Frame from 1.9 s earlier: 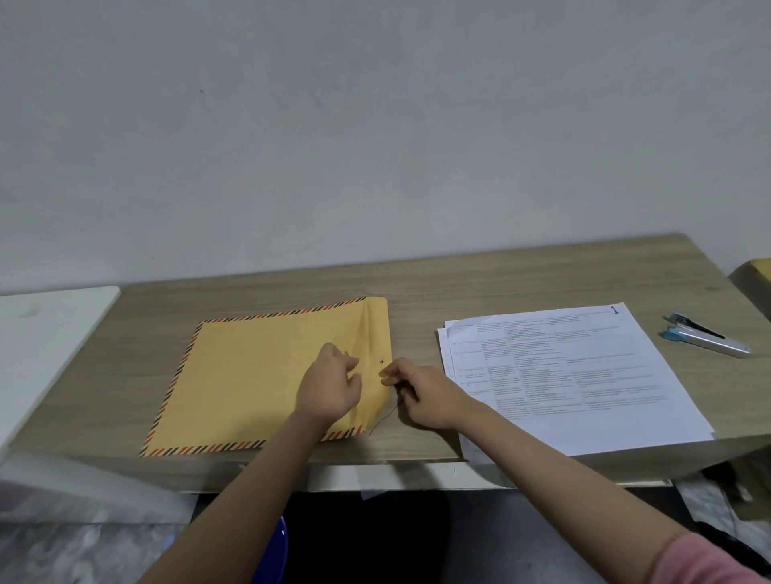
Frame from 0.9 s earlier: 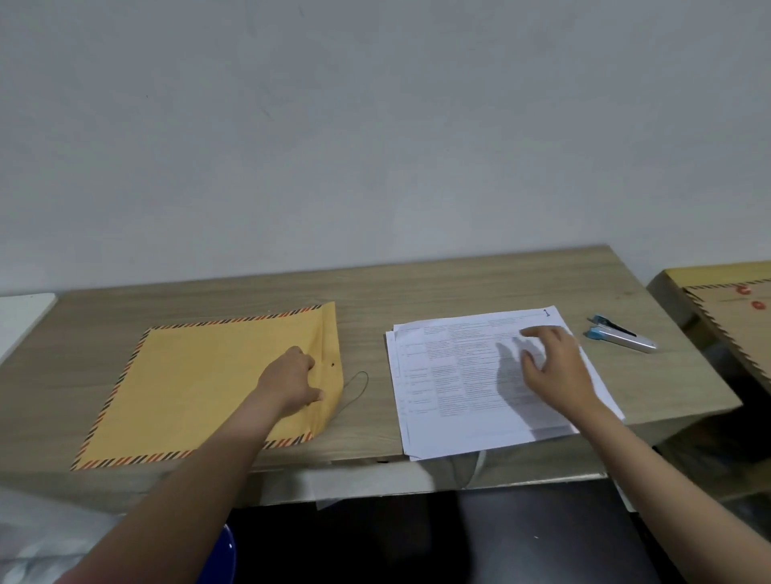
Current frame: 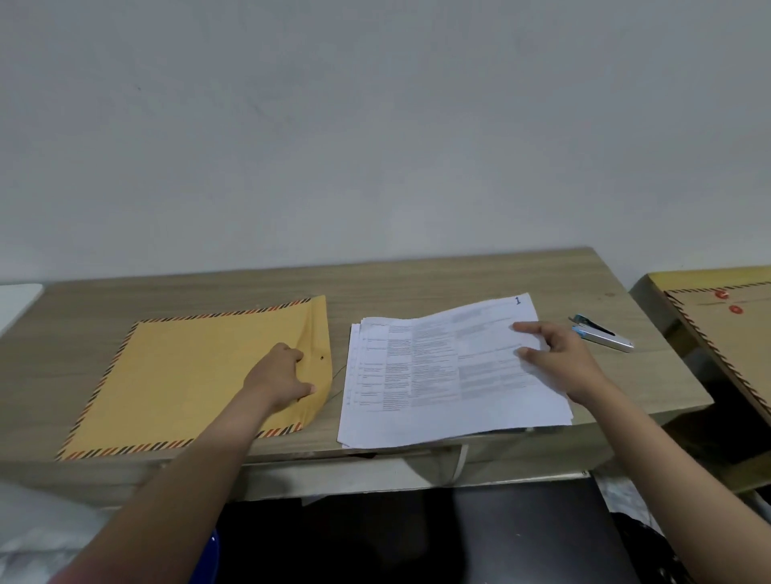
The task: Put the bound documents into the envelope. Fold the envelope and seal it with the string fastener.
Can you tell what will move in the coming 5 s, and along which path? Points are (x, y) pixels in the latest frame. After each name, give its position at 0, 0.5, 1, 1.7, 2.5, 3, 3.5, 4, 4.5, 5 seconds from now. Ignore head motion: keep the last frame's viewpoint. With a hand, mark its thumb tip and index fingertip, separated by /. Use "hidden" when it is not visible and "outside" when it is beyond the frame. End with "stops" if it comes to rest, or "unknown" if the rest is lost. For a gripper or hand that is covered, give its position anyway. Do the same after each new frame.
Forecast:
yellow envelope with striped border: (207, 377) (212, 377) (225, 373) (229, 377) (270, 370) (267, 370) (272, 374) (263, 380) (233, 448) (252, 458)
stapled printed documents: (446, 374) (418, 365) (399, 351) (399, 343) (377, 360) (372, 358) (357, 351) hidden hidden hidden
left hand: (318, 385)/(300, 349) (318, 399)/(307, 362) (297, 403)/(312, 359) (317, 400)/(318, 345) (354, 391)/(352, 336) (363, 387)/(350, 329) (366, 387)/(354, 333) (346, 395)/(332, 353) (311, 383)/(292, 335) (275, 395)/(269, 349)
right hand: (517, 349)/(512, 329) (483, 325)/(473, 305) (461, 306)/(451, 285) (453, 314)/(443, 287) (392, 351)/(386, 324) (397, 350)/(395, 326) (407, 346)/(403, 329) (374, 378)/(381, 362) (345, 387)/(338, 359) (302, 368)/(291, 347)

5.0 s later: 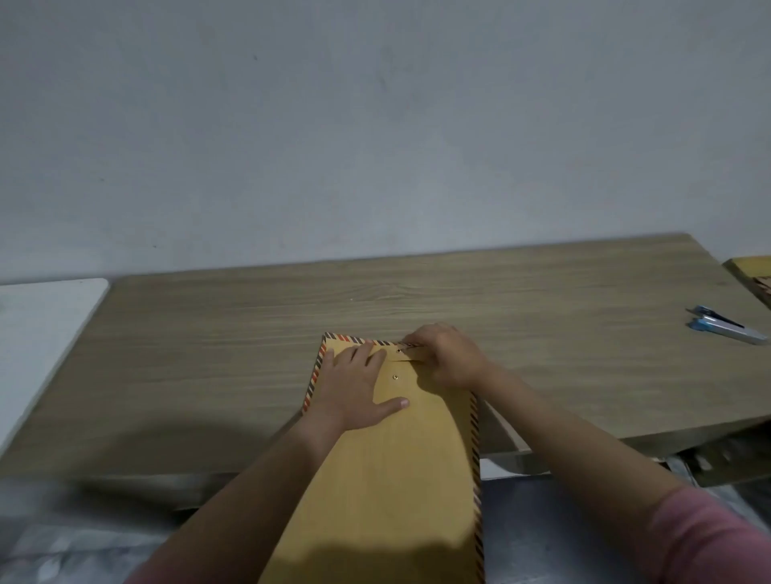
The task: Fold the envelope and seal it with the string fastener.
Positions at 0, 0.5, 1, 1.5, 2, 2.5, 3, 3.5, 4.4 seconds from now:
yellow envelope with striped border: (388, 464) (391, 463) (392, 452) (387, 445) stops
left hand: (408, 398)/(382, 347) (382, 394)/(359, 340) (379, 383)/(362, 333) (379, 381)/(362, 333) (363, 356)/(363, 327) (351, 358)/(363, 329) stops
right hand: (424, 368)/(406, 344) (396, 345)/(391, 340) (400, 341)/(399, 341) (397, 349)/(394, 346) (414, 392)/(407, 372) (368, 373)/(370, 376) (384, 378)/(384, 370) (383, 378)/(382, 383) (389, 376)/(392, 365)

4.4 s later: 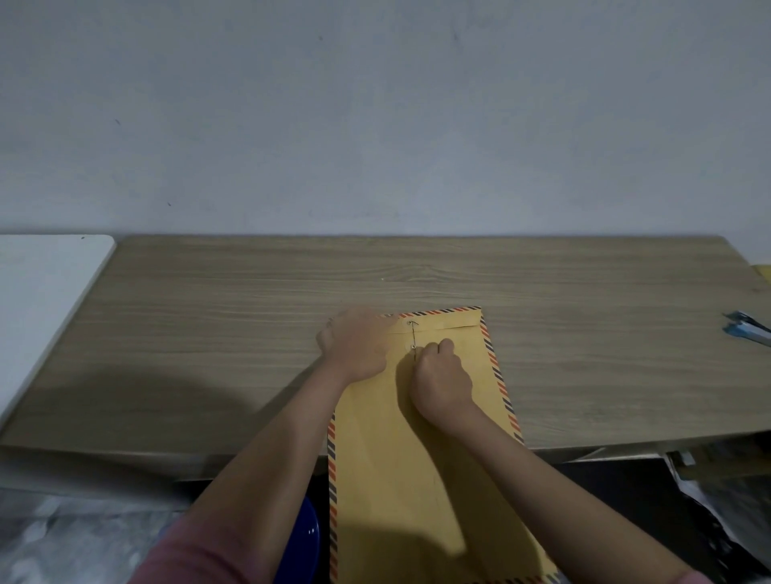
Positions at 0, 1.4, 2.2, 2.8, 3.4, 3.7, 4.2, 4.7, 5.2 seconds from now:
left hand: (386, 343)/(397, 313) (388, 342)/(393, 313) (388, 343)/(393, 314) (388, 345)/(387, 326) (384, 348)/(397, 323) stops
right hand: (426, 363)/(427, 352) (400, 315)/(404, 308) (439, 306)/(445, 303) (389, 311)/(400, 303) (437, 315)/(444, 315) (436, 361)/(442, 363) (419, 377)/(422, 374) (442, 367)/(440, 366) (411, 367)/(410, 365)

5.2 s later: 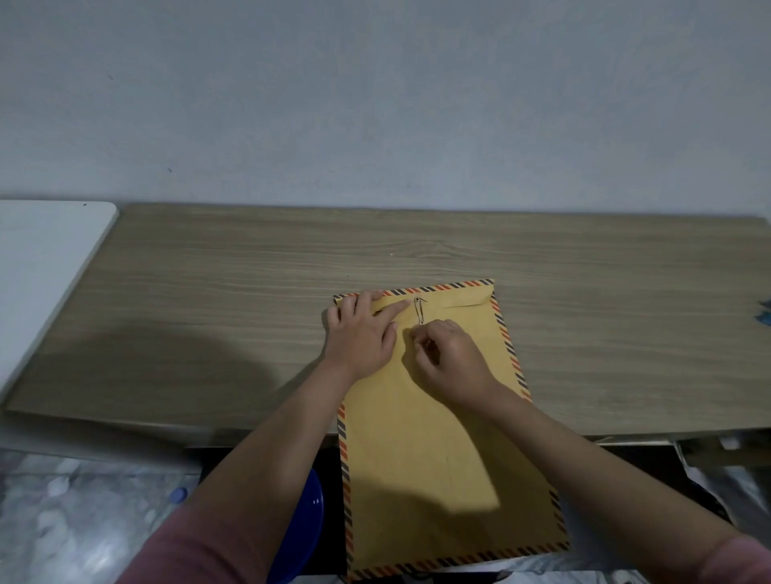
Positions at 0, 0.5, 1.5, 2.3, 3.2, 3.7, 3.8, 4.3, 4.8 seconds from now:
yellow envelope with striped border: (435, 407) (434, 406) (433, 407) (430, 407) (339, 213) (297, 115) (288, 110) (285, 171) (266, 321)
left hand: (394, 322)/(404, 295) (394, 323)/(385, 295) (395, 322)/(385, 296) (395, 327)/(386, 290) outside outside outside (149, 162)/(144, 101) (237, 340)/(204, 299)
right hand: (418, 347)/(418, 345) (404, 296)/(407, 293) (425, 310)/(424, 313) (461, 310)/(473, 286) outside (452, 29)/outside (430, 58)/outside (403, 108)/(426, 56) (313, 339)/(327, 309)

